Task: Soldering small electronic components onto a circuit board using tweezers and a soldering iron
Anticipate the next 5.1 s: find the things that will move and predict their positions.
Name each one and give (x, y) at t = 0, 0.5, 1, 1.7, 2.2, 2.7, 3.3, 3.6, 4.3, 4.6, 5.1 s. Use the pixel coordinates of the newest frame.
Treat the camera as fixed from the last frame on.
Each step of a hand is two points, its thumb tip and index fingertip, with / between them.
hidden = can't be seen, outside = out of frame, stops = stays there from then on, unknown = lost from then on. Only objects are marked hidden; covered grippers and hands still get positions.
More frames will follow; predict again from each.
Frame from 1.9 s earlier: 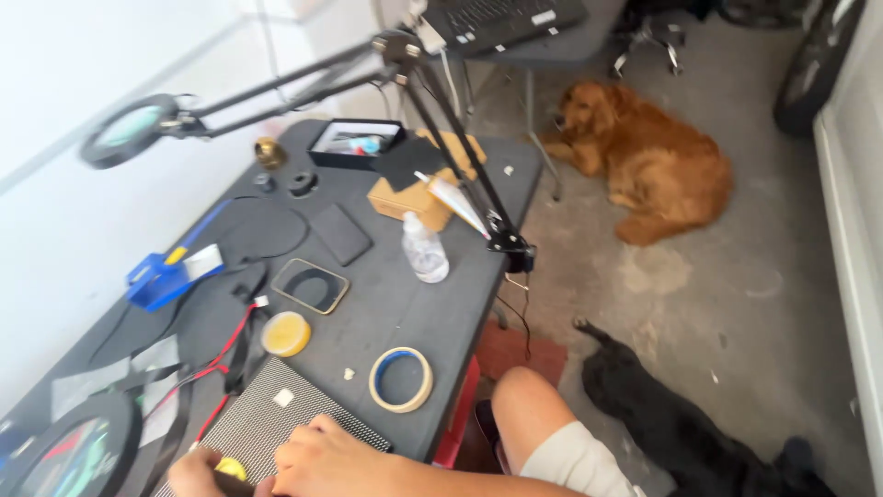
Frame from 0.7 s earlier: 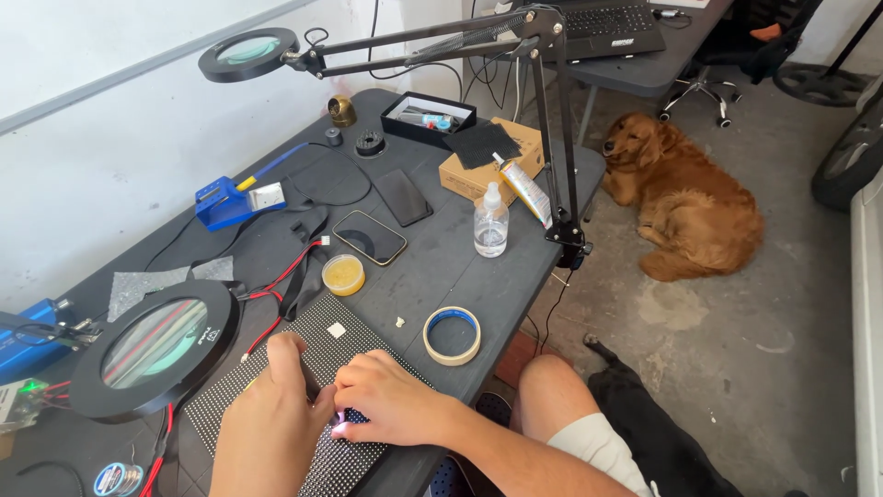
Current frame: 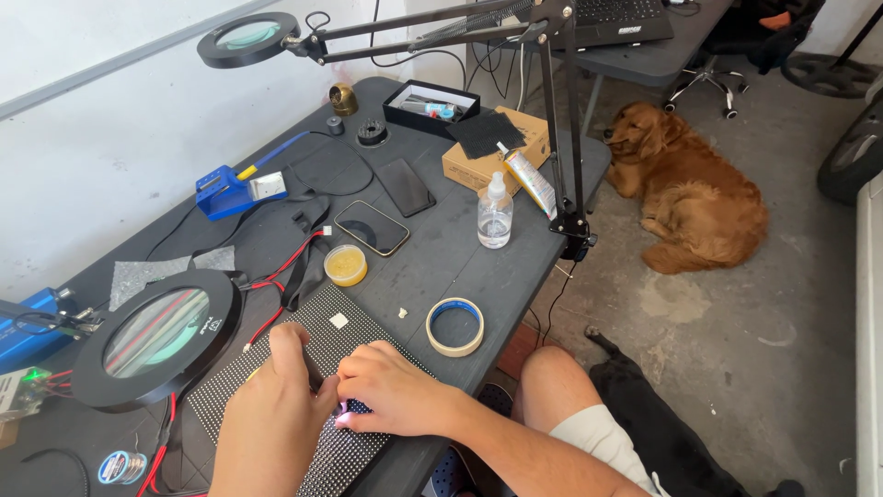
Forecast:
black pen-shaped hand tool: (312, 373) (310, 371) (309, 369) (308, 369) (299, 373) (285, 376) (281, 378) stops
left hand: (327, 381)/(301, 348) (326, 381)/(302, 348) (326, 379)/(296, 346) (323, 381)/(295, 349) (319, 382)/(281, 350) (312, 389)/(270, 353) (308, 393)/(266, 355) stops

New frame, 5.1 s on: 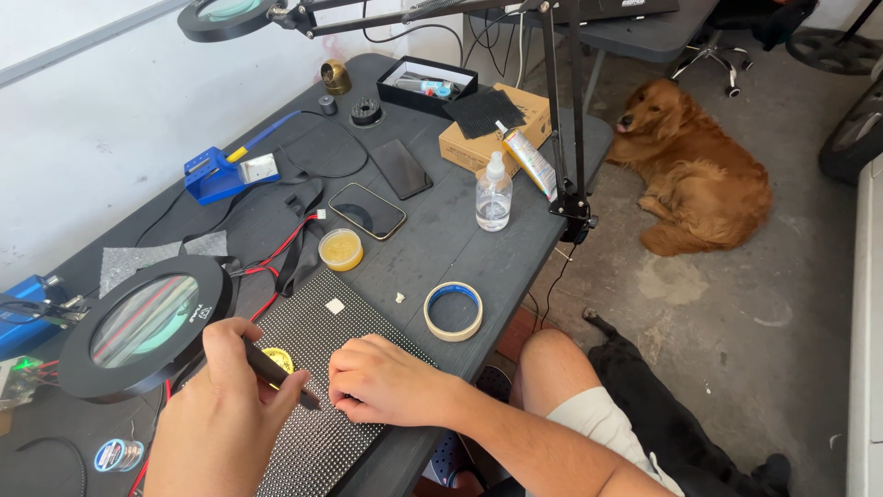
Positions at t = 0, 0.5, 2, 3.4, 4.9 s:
black pen-shaped hand tool: (269, 369) (269, 371) (266, 372) (270, 372) (295, 364)
left hand: (302, 386)/(252, 345) (302, 387)/(251, 346) (300, 391)/(246, 345) (301, 390)/(253, 347) (338, 385)/(290, 343)
right hand: (340, 399)/(347, 401) (340, 400)/(347, 402) (341, 403)/(348, 404) (341, 407)/(345, 401) (330, 420)/(335, 393)

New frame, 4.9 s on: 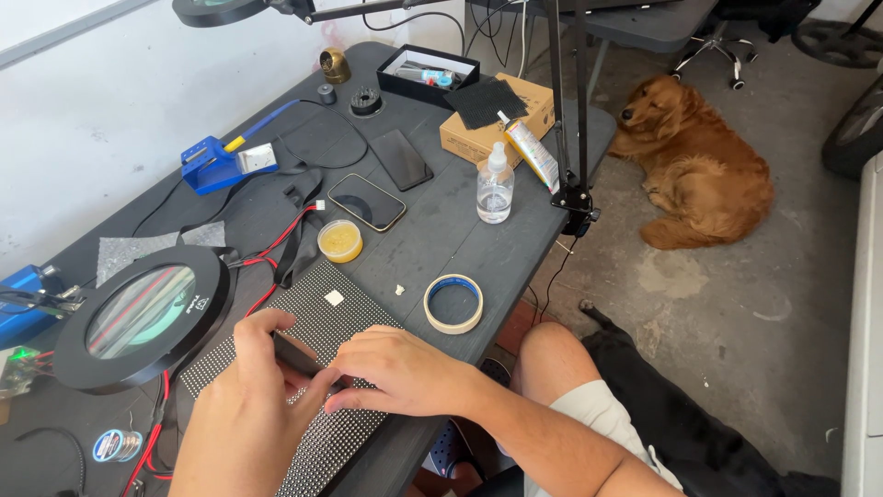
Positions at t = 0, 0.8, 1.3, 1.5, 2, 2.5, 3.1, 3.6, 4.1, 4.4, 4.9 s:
black pen-shaped hand tool: (294, 356) (301, 353) (288, 358) (291, 374) hidden hidden hidden hidden (314, 373) (323, 372) (328, 366)
left hand: (337, 378)/(288, 334) (333, 378)/(294, 326) (303, 384)/(280, 324) (299, 387)/(281, 330) (289, 388)/(270, 329) (308, 386)/(284, 354) (293, 389)/(287, 357) (289, 396)/(283, 359) (329, 392)/(304, 346) (332, 393)/(313, 364) (326, 388)/(318, 349)
right hand: (329, 412)/(335, 385) (336, 406)/(341, 384) (345, 369)/(347, 368) (348, 372)/(348, 366) (350, 388)/(349, 375) (350, 389)/(349, 378) (349, 388)/(349, 377) (347, 388)/(347, 377) (342, 422)/(346, 395) (351, 428)/(358, 404) (351, 424)/(360, 406)

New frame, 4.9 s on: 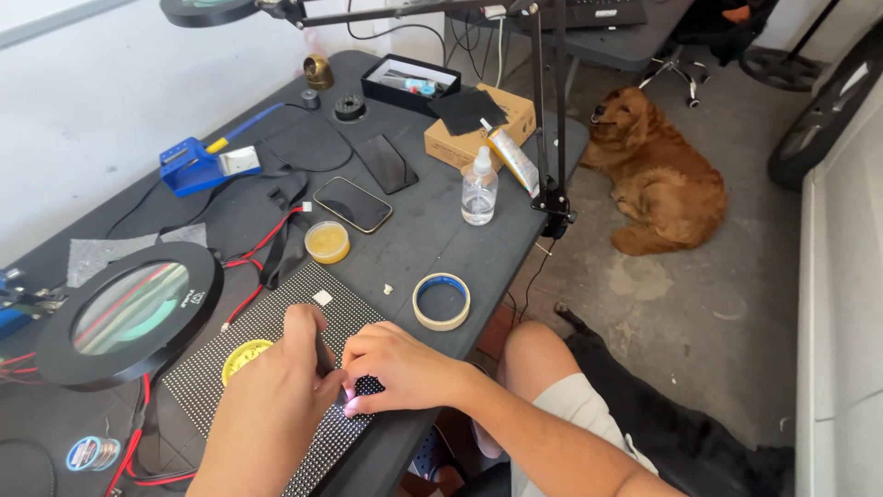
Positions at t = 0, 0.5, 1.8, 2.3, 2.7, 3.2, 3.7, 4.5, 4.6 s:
black pen-shaped hand tool: (326, 359) (323, 361) (320, 360) (319, 359) hidden hidden hidden (335, 380) (338, 380)
left hand: (324, 380)/(316, 341) (334, 380)/(319, 340) (334, 383)/(315, 337) (321, 380)/(310, 316) (284, 388)/(289, 348) (277, 393)/(283, 343) (307, 398)/(314, 344) (341, 396)/(330, 364) (344, 395)/(330, 369)
right hand: (347, 417)/(355, 400) (340, 412)/(353, 396) (348, 423)/(348, 404) (342, 419)/(342, 398) (324, 431)/(339, 392) (325, 429)/(337, 399) (328, 443)/(352, 409) (336, 437)/(361, 418) (345, 433)/(361, 417)

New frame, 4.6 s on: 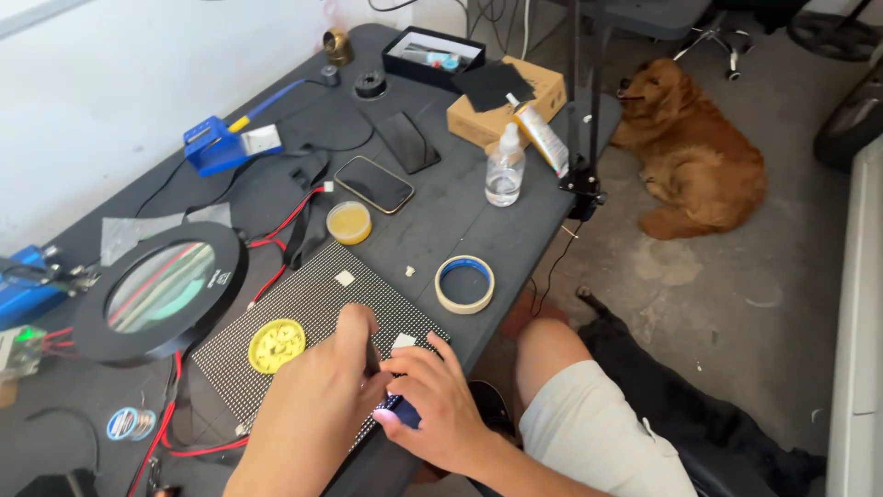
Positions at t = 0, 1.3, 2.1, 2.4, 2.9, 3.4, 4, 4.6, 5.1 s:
black pen-shaped hand tool: (371, 359) (372, 359) (376, 359) (375, 359) (373, 358) (373, 358) (349, 345) (343, 338) (368, 351)
left hand: (377, 373)/(363, 348) (380, 375)/(368, 342) (389, 373)/(373, 342) (387, 375)/(374, 340) (386, 375)/(371, 339) (386, 379)/(370, 339) (363, 364)/(344, 327) (345, 360)/(338, 307) (375, 365)/(368, 318)
right hand: (378, 411)/(393, 396) (386, 409)/(396, 396) (389, 407)/(398, 396) (389, 407)/(398, 396) (390, 403)/(399, 399) (391, 407)/(399, 397) (392, 398)/(394, 399) (369, 408)/(384, 402) (380, 406)/(396, 369)

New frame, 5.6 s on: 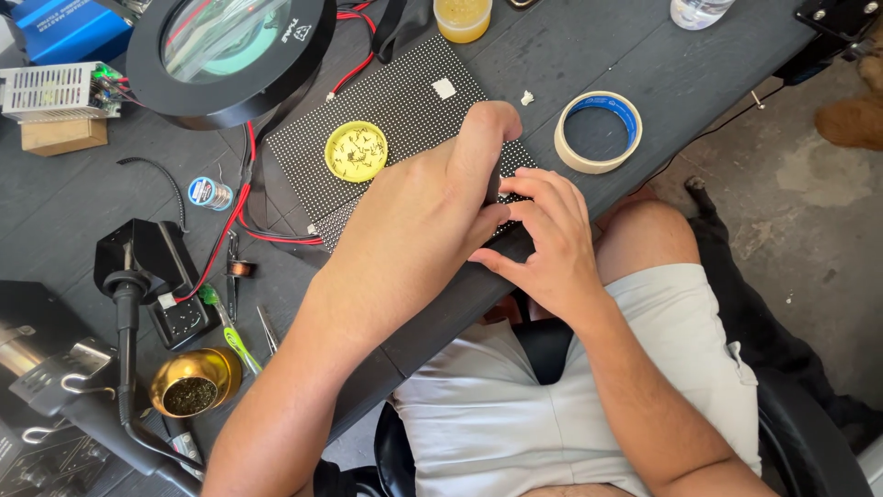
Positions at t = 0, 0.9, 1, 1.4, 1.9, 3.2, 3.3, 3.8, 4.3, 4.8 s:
left hand: (484, 209)/(504, 144) (506, 224)/(497, 166) (504, 222)/(499, 165) (499, 224)/(494, 167) (500, 225)/(496, 170) (504, 224)/(503, 169) (500, 226)/(503, 165) (507, 226)/(503, 165) (502, 225)/(501, 164) (499, 223)/(495, 155)
right hand: (468, 247)/(500, 219) (479, 267)/(511, 227) (482, 261)/(515, 233) (495, 253)/(524, 236) (504, 247)/(527, 237) (505, 245)/(528, 241) (504, 245)/(530, 240) (505, 245)/(528, 240) (510, 245)/(526, 241) (510, 244)/(523, 246)

